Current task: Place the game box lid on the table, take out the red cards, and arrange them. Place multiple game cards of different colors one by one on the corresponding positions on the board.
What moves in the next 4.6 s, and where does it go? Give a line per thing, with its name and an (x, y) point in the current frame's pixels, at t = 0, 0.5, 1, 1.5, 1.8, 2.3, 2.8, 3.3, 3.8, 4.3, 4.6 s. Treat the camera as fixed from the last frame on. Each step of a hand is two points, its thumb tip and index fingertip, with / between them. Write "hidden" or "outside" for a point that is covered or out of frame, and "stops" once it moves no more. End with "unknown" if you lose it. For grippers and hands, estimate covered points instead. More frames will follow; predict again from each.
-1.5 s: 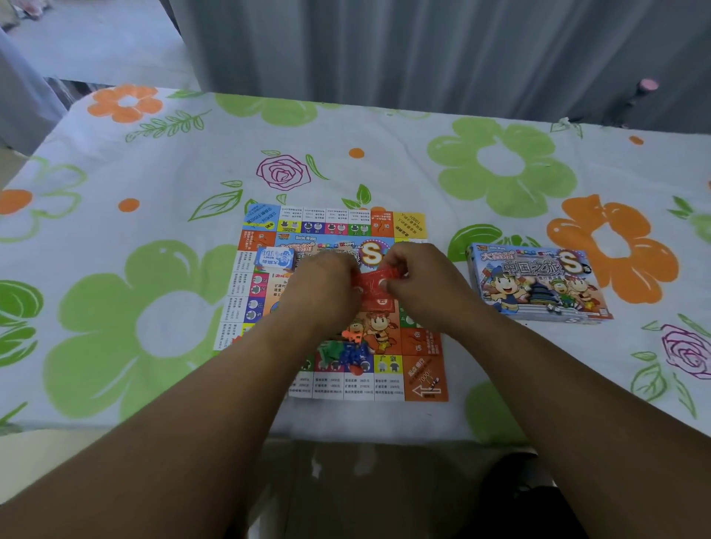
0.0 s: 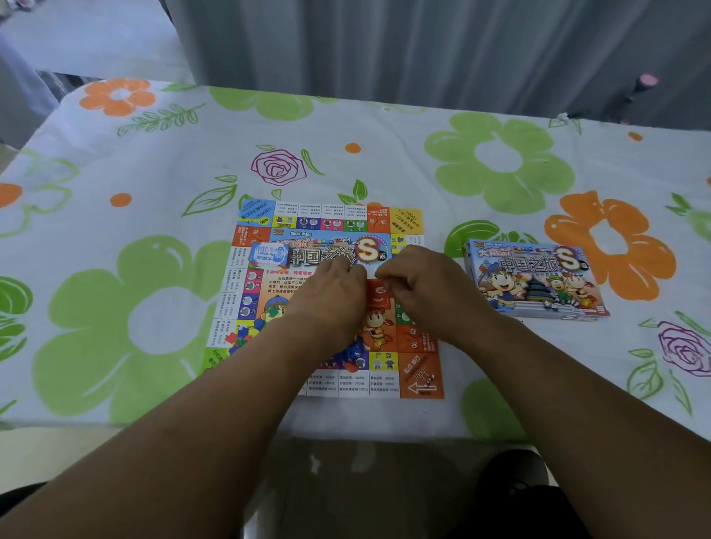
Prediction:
stack of red cards: (377, 293) (377, 294) (377, 287) (367, 291) (366, 295) stops
left hand: (352, 298)/(360, 272) (350, 297)/(359, 272) (361, 286)/(359, 268) (306, 284)/(317, 272) (325, 286)/(331, 282) (329, 287)/(334, 290) (330, 288)/(333, 290) (329, 287)/(333, 293) (329, 285)/(331, 291) (293, 262)/(304, 271) (248, 250)/(259, 243)
right hand: (386, 277)/(374, 274) (389, 279)/(381, 280) (389, 279)/(390, 275) (392, 294)/(398, 287) (390, 296)/(394, 292) (386, 291)/(392, 292) (384, 287)/(393, 280) (384, 285)/(392, 276) (387, 284)/(394, 279) (386, 250)/(391, 260) (315, 248)/(324, 254)

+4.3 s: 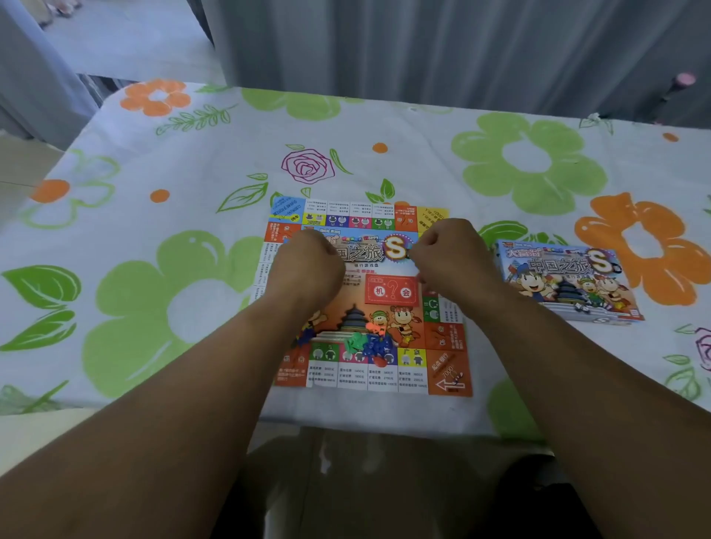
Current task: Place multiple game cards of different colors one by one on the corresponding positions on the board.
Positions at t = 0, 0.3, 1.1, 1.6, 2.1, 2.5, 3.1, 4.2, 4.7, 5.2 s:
left hand: (324, 258)/(334, 267) (280, 245)/(291, 239) (282, 252)/(293, 245) (282, 257)/(291, 244) (282, 257)/(291, 243) (282, 256)/(289, 241) (280, 257)/(292, 246) (278, 256)/(283, 237) (291, 254)/(298, 236) (283, 241)/(283, 231)
right hand: (415, 248)/(420, 258) (347, 244)/(354, 250) (307, 242)/(317, 233) (312, 248)/(311, 239) (314, 245)/(322, 243) (311, 236)/(314, 229) (308, 252)/(309, 237) (336, 254)/(340, 240) (323, 252)/(324, 233) (334, 239)/(337, 222)

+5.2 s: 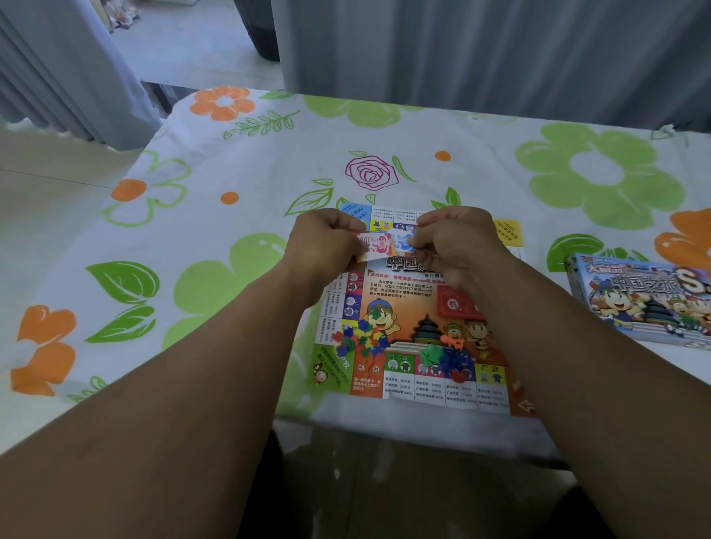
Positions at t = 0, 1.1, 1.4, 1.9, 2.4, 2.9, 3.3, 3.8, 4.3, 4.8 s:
stack of small multicolored cards: (383, 244) (370, 240) (381, 236) (384, 230) (388, 232) (359, 225) (348, 229) (351, 240) (371, 231) (392, 234)
small yellow card: hidden hidden hidden hidden hidden hidden hidden (352, 239) (376, 225) (415, 222)
left hand: (360, 246)/(360, 237) (358, 243)/(372, 233) (365, 229)/(383, 217) (377, 226)/(389, 217) (367, 229)/(390, 233) (348, 224)/(359, 219) (328, 230)/(343, 223) (332, 233)/(343, 235) (359, 220)/(365, 231) (381, 225)/(386, 228)
right hand: (410, 247)/(414, 229) (384, 235)/(372, 223) (387, 230)/(386, 224) (396, 225)/(397, 219) (397, 229)/(397, 219) (371, 216)/(386, 223) (372, 212)/(379, 219) (377, 209)/(387, 217) (383, 227)/(394, 233) (432, 221)/(433, 221)

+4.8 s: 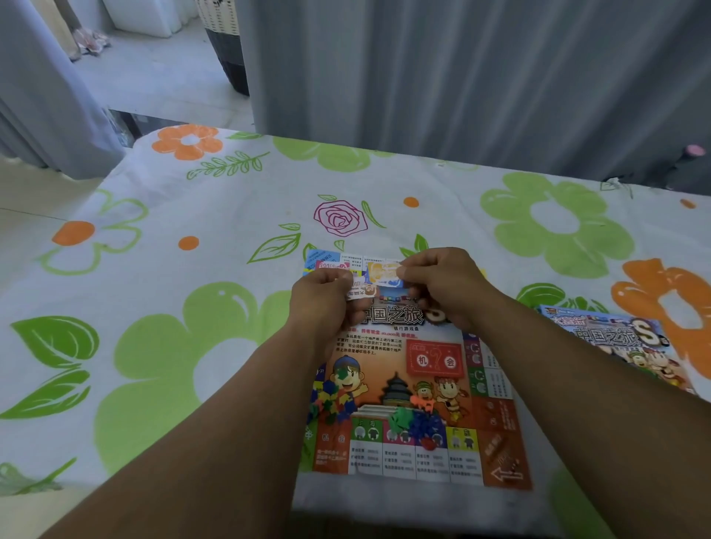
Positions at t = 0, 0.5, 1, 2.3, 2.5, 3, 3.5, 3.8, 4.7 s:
stack of small multicolored cards: (360, 286) (373, 291) (371, 293) (394, 286) (399, 288) (395, 291) (355, 294) (289, 289) (353, 274)
small blue card: hidden hidden (373, 292) (403, 277) (451, 266) (456, 284) (456, 285) (456, 286) hidden
small brown card: hidden hidden hidden hidden (400, 287) (396, 290) (367, 288) (337, 293) hidden
small blue card: hidden hidden hidden hidden hidden hidden hidden (289, 289) (364, 284)
left hand: (348, 276)/(353, 279) (365, 286)/(364, 281) (359, 292)/(359, 288) (390, 279)/(389, 278) (392, 284)/(393, 283) (384, 297)/(392, 283) (351, 289)/(355, 285) (275, 288)/(282, 278) (343, 276)/(345, 269)
right hand: (400, 273)/(402, 272) (399, 272)/(400, 275) (411, 272)/(411, 276) (413, 278)/(421, 285) (462, 269)/(467, 277) (466, 280)/(481, 290) (374, 283)/(385, 292) (343, 289)/(353, 297) (375, 278)/(381, 279)

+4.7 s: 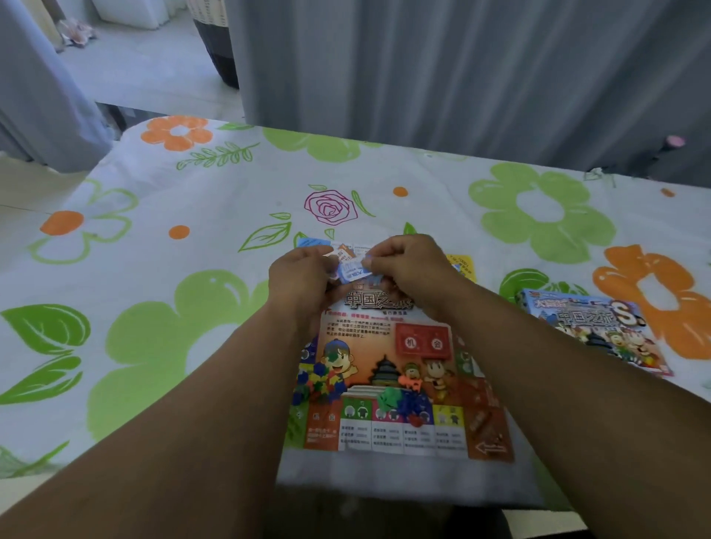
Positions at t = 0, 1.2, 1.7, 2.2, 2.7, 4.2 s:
stack of small multicolored cards: (344, 260) (362, 268) (296, 263) (316, 269) (329, 261) (292, 275)
small blue card: (354, 269) hidden (444, 272) stops
small brown card: (343, 255) (374, 276) (325, 285) (317, 290) stops
small yellow card: hidden hidden (298, 262) (319, 267) (388, 248) hidden
left hand: (335, 262)/(336, 255) (364, 265)/(358, 256) (286, 260)/(281, 250) (310, 264)/(299, 254) (326, 264)/(321, 253) (294, 273)/(287, 263)
right hand: (366, 263)/(371, 265) (376, 268)/(386, 269) (338, 281)/(348, 287) (327, 251)/(339, 274) (400, 246)/(404, 256) (342, 253)/(348, 258)

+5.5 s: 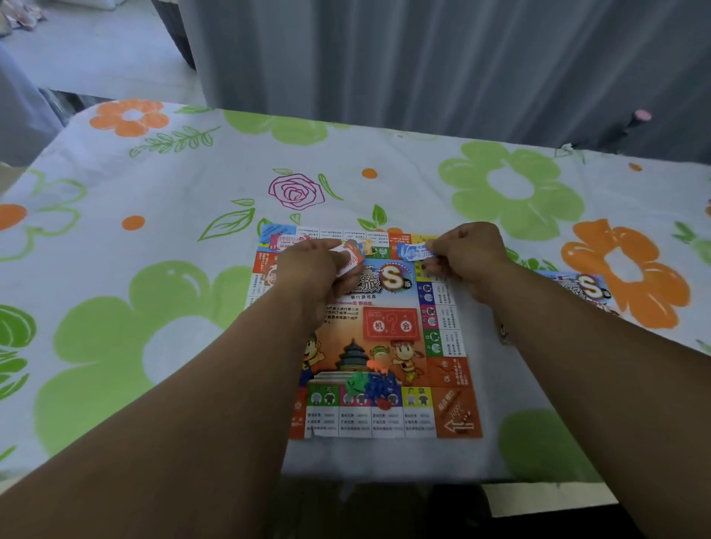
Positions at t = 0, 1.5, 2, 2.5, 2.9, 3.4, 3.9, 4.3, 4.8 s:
stack of small multicolored cards: (348, 258) (294, 246) (302, 248) (323, 252) (331, 250) (344, 249) (350, 255) (356, 257) (366, 264)
small red and white card: (349, 257) (350, 281) stops
small green card: hidden (296, 246) (303, 248) (327, 253) (335, 258) (348, 268) (401, 271) (419, 279) (417, 283)
left hand: (344, 260)/(341, 246) (294, 249)/(286, 236) (302, 248)/(294, 238) (330, 257)/(318, 240) (324, 254)/(325, 239) (344, 256)/(339, 237) (350, 258)/(345, 238) (356, 261)/(352, 241) (374, 269)/(363, 247)
right hand: (429, 247)/(439, 250) (361, 274)/(371, 277) (345, 296)/(353, 278) (340, 245)/(353, 256) (351, 251)/(360, 252) (360, 262)/(371, 251) (414, 266)/(418, 260) (431, 283)/(436, 278) (412, 261)/(422, 266)

